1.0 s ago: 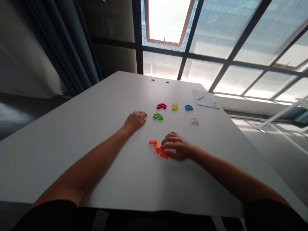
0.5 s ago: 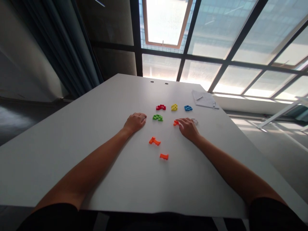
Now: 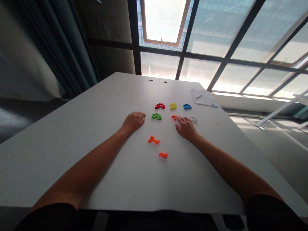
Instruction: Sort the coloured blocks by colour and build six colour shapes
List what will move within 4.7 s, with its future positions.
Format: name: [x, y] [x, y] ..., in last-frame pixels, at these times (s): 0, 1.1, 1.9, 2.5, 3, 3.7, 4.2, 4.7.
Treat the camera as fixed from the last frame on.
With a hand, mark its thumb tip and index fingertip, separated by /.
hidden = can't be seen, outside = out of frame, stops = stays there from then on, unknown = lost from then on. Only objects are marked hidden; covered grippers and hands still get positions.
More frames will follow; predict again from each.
orange block: [156, 141] [178, 120] stops
orange block: [151, 139] [151, 139] [151, 139] [169, 128] [173, 120] stops
orange block: [163, 155] [163, 155] [163, 155] [163, 155] [163, 155] [162, 153] [178, 124] [179, 121]
right hand: [177, 124]/[173, 118] [179, 123]/[177, 121] [172, 125]/[166, 121] [169, 129]/[166, 128] [173, 121]/[171, 119] [163, 155]/[159, 154] [179, 125]/[177, 125] [182, 122]/[179, 122]

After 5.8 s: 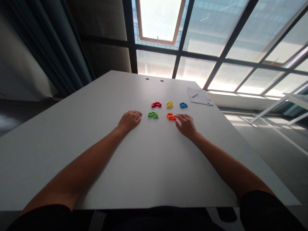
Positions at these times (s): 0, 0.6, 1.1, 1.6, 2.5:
left hand: [140, 117]/[142, 116] [139, 117]/[141, 116] [140, 120]/[142, 119] [148, 139]/[153, 132] [152, 149]/[155, 133]
right hand: [176, 122]/[173, 117] [172, 123]/[167, 117] [173, 125]/[168, 124] [163, 147]/[161, 131] [158, 156]/[158, 135]

